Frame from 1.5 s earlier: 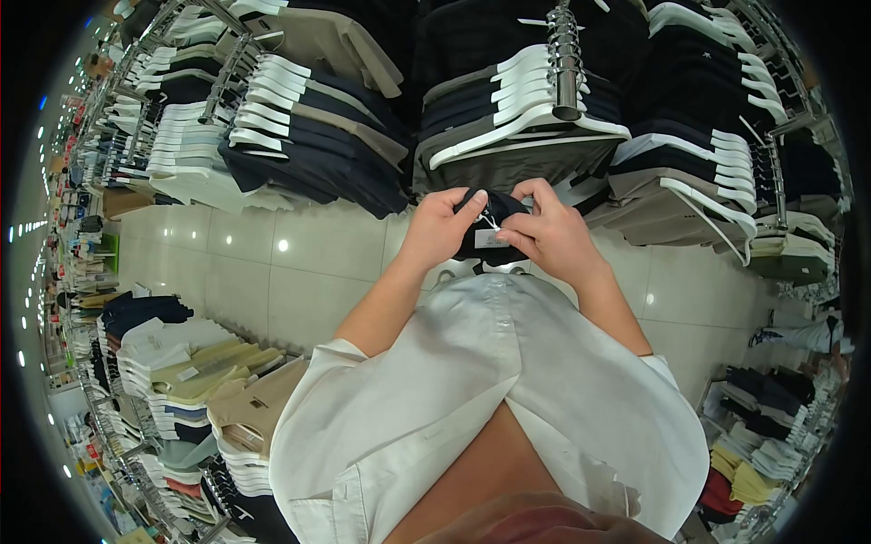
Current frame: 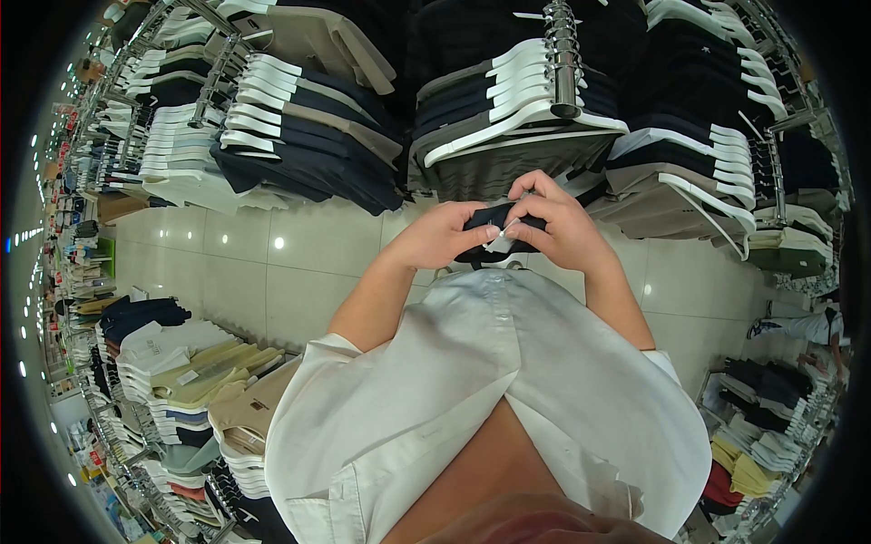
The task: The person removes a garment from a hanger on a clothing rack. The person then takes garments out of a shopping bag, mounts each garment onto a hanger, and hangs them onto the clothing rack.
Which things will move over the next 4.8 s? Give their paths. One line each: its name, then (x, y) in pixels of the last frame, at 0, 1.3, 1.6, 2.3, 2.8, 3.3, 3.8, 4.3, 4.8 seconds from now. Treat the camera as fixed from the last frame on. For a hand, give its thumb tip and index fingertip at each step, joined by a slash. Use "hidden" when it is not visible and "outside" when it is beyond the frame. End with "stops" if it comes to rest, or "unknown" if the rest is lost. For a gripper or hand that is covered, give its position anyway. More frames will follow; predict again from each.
black T-shirt: (490, 231) (494, 235) (495, 235) (499, 245) (501, 251) (504, 248) (501, 247) (496, 247) (504, 235)
left hand: (497, 232)/(494, 237) (489, 220)/(488, 211) (482, 225)/(486, 208) (495, 245)/(505, 233) (494, 248)/(501, 241) (493, 241)/(497, 237) (494, 237)/(499, 232) (492, 233)/(496, 225) (496, 230)/(504, 209)

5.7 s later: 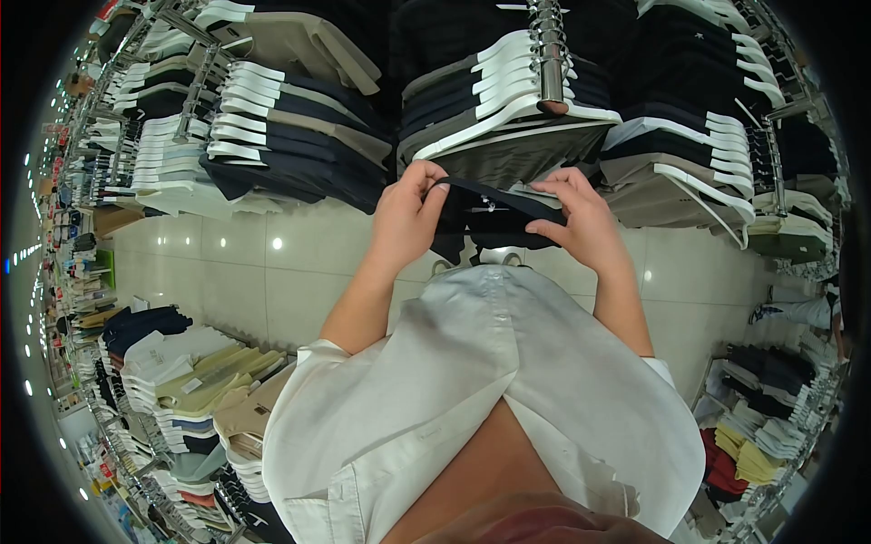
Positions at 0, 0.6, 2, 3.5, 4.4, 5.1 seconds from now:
black T-shirt: (490, 220) (491, 218) (384, 215) (464, 216) (434, 223) (439, 212)
white clothes hanger: hidden hidden (511, 148) (529, 234) (470, 206) (476, 197)
left hand: (444, 185)/(441, 180) (425, 193)/(423, 183) (352, 171)/(345, 163) (442, 218)/(451, 185) (393, 211)/(389, 188) (408, 207)/(402, 189)
right hand: (534, 224)/(537, 193) (571, 208)/(567, 199) (572, 180)/(572, 168) (545, 244)/(543, 205) (545, 221)/(538, 200) (565, 240)/(560, 204)

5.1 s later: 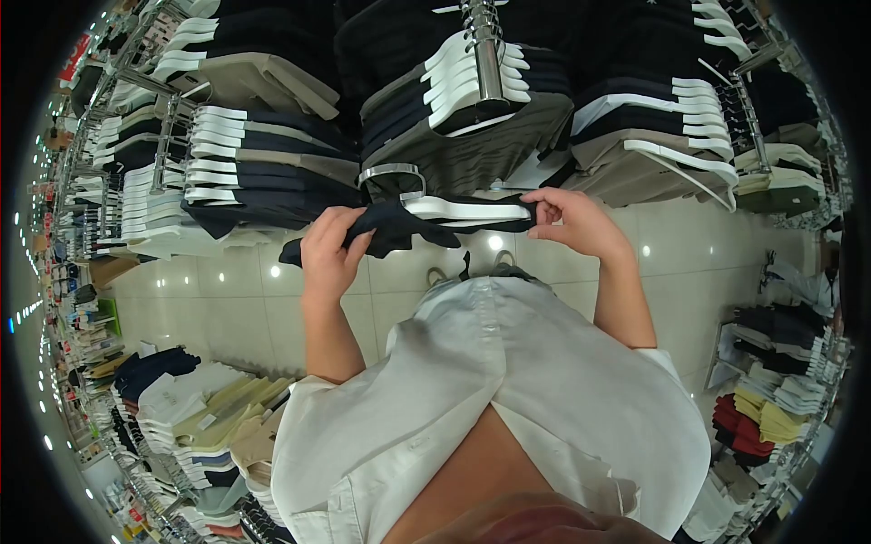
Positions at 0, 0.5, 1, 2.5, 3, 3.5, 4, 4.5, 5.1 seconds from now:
black T-shirt: (401, 228) (410, 230) (444, 228) (486, 200) (481, 194) (482, 182) (478, 175) (474, 187) (441, 185)
white clothes hanger: (435, 208) (437, 205) (474, 201) (492, 147) (485, 137) (486, 130) (478, 132) stops
left hand: (371, 228)/(362, 212) (374, 231)/(367, 214) (414, 224)/(409, 204) (412, 182)/(404, 167) (412, 175)/(403, 160) (401, 180)/(392, 164) (385, 179)/(362, 165) (381, 217)/(373, 217) (340, 295)/(310, 262)
right hand: (536, 235)/(525, 200) (529, 219)/(525, 194) (506, 221)/(507, 194) (552, 177)/(558, 158) (539, 158)/(545, 141) (567, 141)/(574, 120) (570, 142)/(580, 120) (577, 155)/(580, 152) (379, 246)/(374, 212)

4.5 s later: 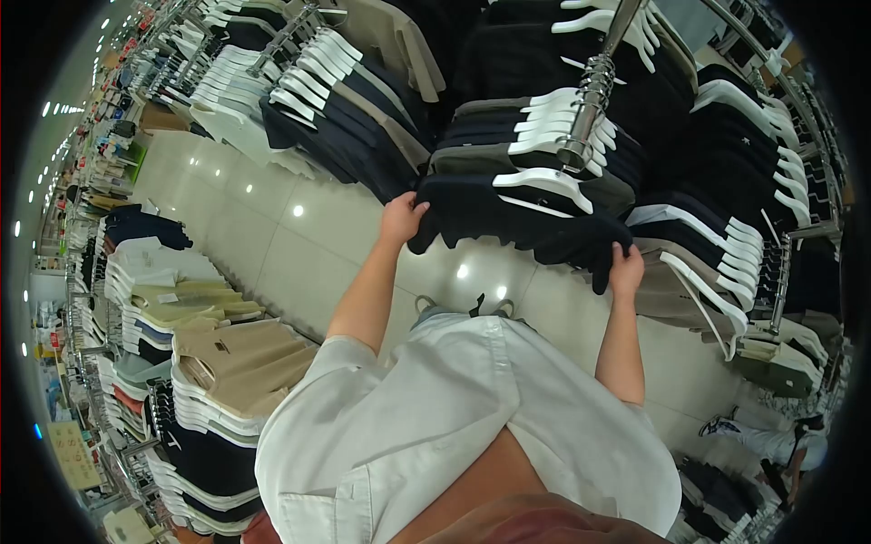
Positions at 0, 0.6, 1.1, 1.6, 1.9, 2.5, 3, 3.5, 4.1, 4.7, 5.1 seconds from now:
black T-shirt: (517, 224) (491, 209) (491, 209) hidden hidden hidden hidden hidden hidden hidden hidden
left hand: (426, 207)/(418, 204) (357, 250)/(346, 209) (256, 290)/(244, 253) (195, 249)/(195, 238) (173, 218)/(173, 211) (147, 210)/(147, 203) (136, 214)/(138, 215) (121, 191)/(123, 191) (115, 164)/(121, 159) (116, 145)/(121, 139) (123, 129)/(129, 118)
right hand: (617, 244)/(621, 243) (413, 227)/(425, 198) (252, 287)/(245, 246) (205, 251)/(197, 234) (181, 218)/(175, 207) (143, 210)/(147, 200) (139, 190)/(144, 191) (127, 163)/(131, 163) (119, 167)/(122, 155) (116, 148)/(120, 138) (124, 130)/(128, 117)

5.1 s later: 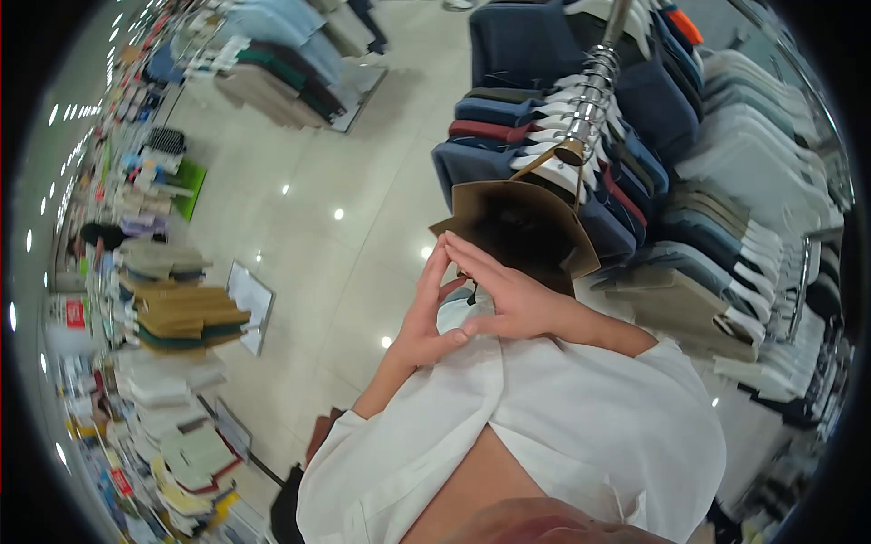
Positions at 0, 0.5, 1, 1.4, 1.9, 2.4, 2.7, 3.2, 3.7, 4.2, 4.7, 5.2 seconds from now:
brown paper shopping bag: (517, 238) (523, 244) (522, 246) (524, 249) (521, 256) (520, 264) (523, 266) (533, 268) (537, 262) (500, 247) (495, 184) (495, 184)
folded navy garment with tag: hidden hidden hidden hidden hidden hidden hidden hidden (501, 217) (504, 192) (543, 327) (595, 443)
left hand: (472, 333)/(442, 242) (448, 267)/(466, 251) (443, 257)/(458, 259) (443, 260)/(456, 260) (448, 265)/(462, 264) (448, 267)/(461, 264) (447, 264)/(461, 263) (450, 262)/(464, 264) (450, 264)/(460, 261) (449, 260)/(463, 200) (486, 334)/(514, 308) (566, 425)/(594, 420)
right hand: (466, 328)/(449, 246) (503, 271)/(514, 266) (494, 251)/(501, 246) unknown

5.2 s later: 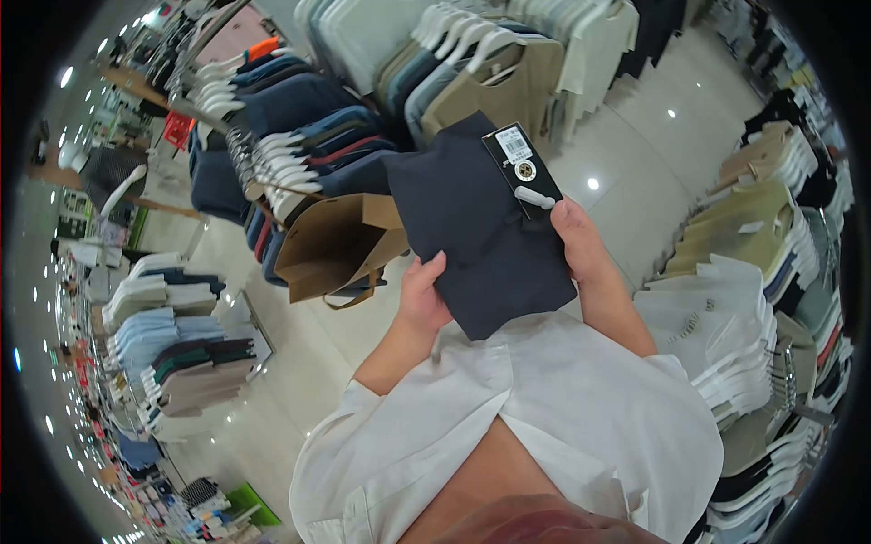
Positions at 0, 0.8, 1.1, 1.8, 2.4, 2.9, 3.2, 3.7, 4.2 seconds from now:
folded navy garment with tag: (483, 228) (665, 161) (708, 174) (725, 91) (695, 61) (707, 55) (707, 40) (698, 24) (706, 21)
left hand: (435, 255)/(458, 225) (671, 200)/(681, 177) (686, 177)/(700, 161) (682, 58)/(695, 75) (708, 57)/(715, 70) (714, 53)/(718, 65) (713, 41)/(719, 52) (706, 26)/(712, 35) (711, 21)/(714, 27)
right hand: (552, 199)/(523, 194) (675, 210)/(662, 181) (733, 217)/(712, 174) (732, 97)/(718, 97) (762, 106)/(760, 107) (753, 96)/(753, 97) (751, 74)/(754, 77) (737, 57)/(743, 53) (742, 46)/(743, 42)

